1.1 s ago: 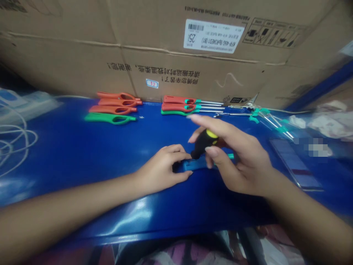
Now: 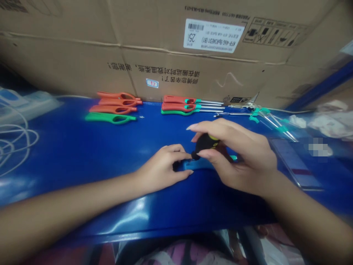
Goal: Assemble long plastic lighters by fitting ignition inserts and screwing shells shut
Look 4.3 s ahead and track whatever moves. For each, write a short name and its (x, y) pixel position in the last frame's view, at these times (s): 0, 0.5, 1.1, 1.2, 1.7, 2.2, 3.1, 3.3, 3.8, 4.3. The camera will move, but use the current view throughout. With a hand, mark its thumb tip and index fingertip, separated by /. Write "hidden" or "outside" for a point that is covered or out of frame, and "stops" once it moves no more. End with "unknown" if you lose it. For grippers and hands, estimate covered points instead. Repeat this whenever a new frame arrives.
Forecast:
black and yellow screwdriver: (204, 145) (211, 153) hidden (314, 84) (275, 114) (253, 126) hidden hidden hidden hidden
blue long lighter: (203, 164) (190, 166) (200, 158) (197, 156) (193, 140) (181, 99) (188, 99) (190, 102) (192, 109) (192, 108)
red long lighter: (186, 107) (186, 107) (186, 107) (186, 107) (186, 107) (186, 107) (186, 107) (206, 99) (207, 114) (202, 113)
left hand: (192, 171)/(196, 162) (193, 170)/(192, 165) (179, 169)/(189, 157) (177, 169)/(185, 155) (180, 140)/(185, 134) (171, 98)/(173, 94) (176, 98)/(180, 97) (179, 100)/(182, 98) (189, 109)/(188, 107) (190, 121)/(192, 110)
right hand: (201, 150)/(187, 132) (194, 156)/(185, 137) (248, 106)/(266, 79) (262, 97)/(276, 92) (265, 124)/(261, 119) (247, 138)/(244, 133) (238, 134)/(243, 129) (239, 133)/(243, 128) (238, 134)/(242, 128) (231, 130)/(233, 118)

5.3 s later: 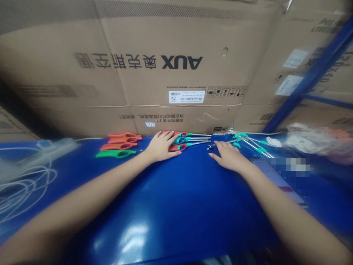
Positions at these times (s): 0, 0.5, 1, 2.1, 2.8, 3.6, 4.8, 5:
green lighter shell half: (116, 152) (116, 152) (116, 152) (128, 153) (154, 173) (174, 165) (166, 169) (166, 169)
green lighter shell half: (116, 155) (116, 155) (116, 155) (125, 155) (146, 178) (162, 174) (174, 189) (173, 189)
left hand: (180, 153)/(180, 135) (180, 150)/(176, 134) (187, 157)/(185, 144) (134, 153)/(135, 148) (162, 191)/(166, 177) (163, 182)/(166, 172) (172, 199)/(176, 184) (171, 200)/(175, 189)
right hand: (211, 153)/(214, 141) (211, 153)/(214, 142) (211, 153)/(214, 140) (204, 154)/(203, 143) (188, 182)/(180, 170) (193, 159)/(193, 163) (229, 145)/(227, 141) (229, 145)/(225, 144)

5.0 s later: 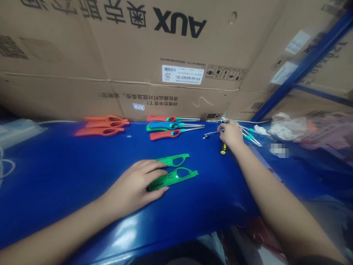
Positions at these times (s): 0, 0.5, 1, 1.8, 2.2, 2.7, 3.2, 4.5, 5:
green lighter shell half: (173, 177) (171, 176) (159, 173) stops
ignition insert with metal tube and wires: (218, 132) (218, 129) (203, 128) (180, 157) (179, 159) (179, 165) (181, 170) (177, 170) (178, 172)
left hand: (165, 187)/(169, 176) (163, 185)/(168, 175) (148, 180)/(156, 171) (156, 172)/(158, 164) (156, 171)/(161, 165) (155, 165)/(160, 162) (157, 173)/(164, 168) (158, 174)/(163, 170) (161, 172)/(165, 169)
right hand: (222, 132)/(218, 131) (221, 130)/(217, 129) (203, 135)/(200, 133) (186, 160)/(182, 159) (185, 162)/(181, 162) (183, 168)/(181, 168) (185, 170)/(184, 173) (180, 169)/(181, 171) (180, 170)/(183, 174)

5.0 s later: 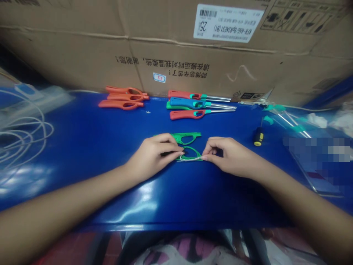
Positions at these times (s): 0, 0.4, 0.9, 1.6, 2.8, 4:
ignition insert with metal tube and wires: (201, 158) (202, 158) (204, 158) (196, 161) stops
left hand: (182, 154)/(186, 152) (183, 152)/(186, 149) (179, 156)/(184, 152) (177, 163)/(189, 158) (177, 163)/(189, 163) (177, 163)/(189, 162)
right hand: (202, 156)/(206, 160) (203, 156)/(205, 161) (206, 155)/(208, 160) (203, 170)/(203, 169) (199, 162)/(200, 163) (203, 163)/(197, 164)

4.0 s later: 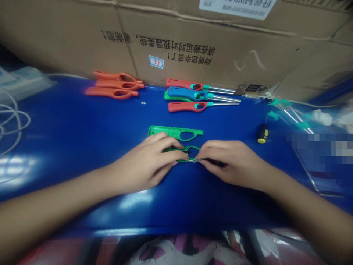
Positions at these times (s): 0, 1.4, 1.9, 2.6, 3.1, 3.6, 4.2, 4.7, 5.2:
green lighter shell half: (181, 154) (182, 155) (186, 154) (187, 157) (188, 155) (189, 155) (189, 155) (186, 154) (180, 154)
ignition insert with metal tube and wires: (195, 160) (196, 159) (201, 158) (199, 160) (226, 159) (227, 160) (227, 160) (224, 158) (212, 158)
small teal trigger piece: (273, 115) (273, 115) (273, 115) (273, 115) (275, 114) (277, 113) (218, 127) (213, 130) (197, 153)
left hand: (175, 162)/(189, 160) (178, 162)/(187, 158) (176, 164)/(186, 158) (179, 166)/(186, 162) (177, 163)/(187, 160) (176, 163)/(188, 158) (176, 162)/(190, 157) (178, 161)/(186, 153) (177, 161)/(186, 153)
right hand: (204, 161)/(197, 163) (205, 165)/(198, 164) (202, 151)/(198, 152) (198, 153)/(196, 156) (242, 114)/(237, 114) (266, 123)/(269, 113) (220, 125)/(216, 124) (219, 135)/(221, 135) (209, 155)/(207, 158)

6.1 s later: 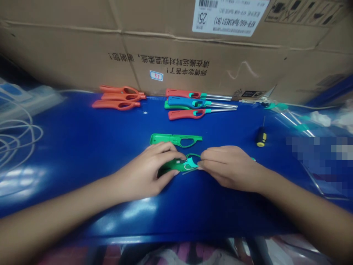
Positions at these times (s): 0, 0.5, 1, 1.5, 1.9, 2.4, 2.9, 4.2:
ignition insert with metal tube and wires: (196, 169) (195, 169) (195, 169) (197, 167) (193, 170) (192, 169) (198, 167) (204, 166)
left hand: (177, 170)/(188, 162) (178, 170)/(187, 161) (178, 170)/(193, 163) (173, 172)/(191, 163) (171, 173)/(189, 163) (173, 174)/(190, 164) (174, 174)/(186, 168) (171, 172)/(190, 167)
right hand: (204, 168)/(201, 170) (205, 166)/(199, 169) (205, 168)/(200, 170) (205, 165)/(200, 165) (200, 174)/(196, 170) (201, 172)/(195, 169) (209, 171)/(201, 170) (210, 168)/(211, 170)

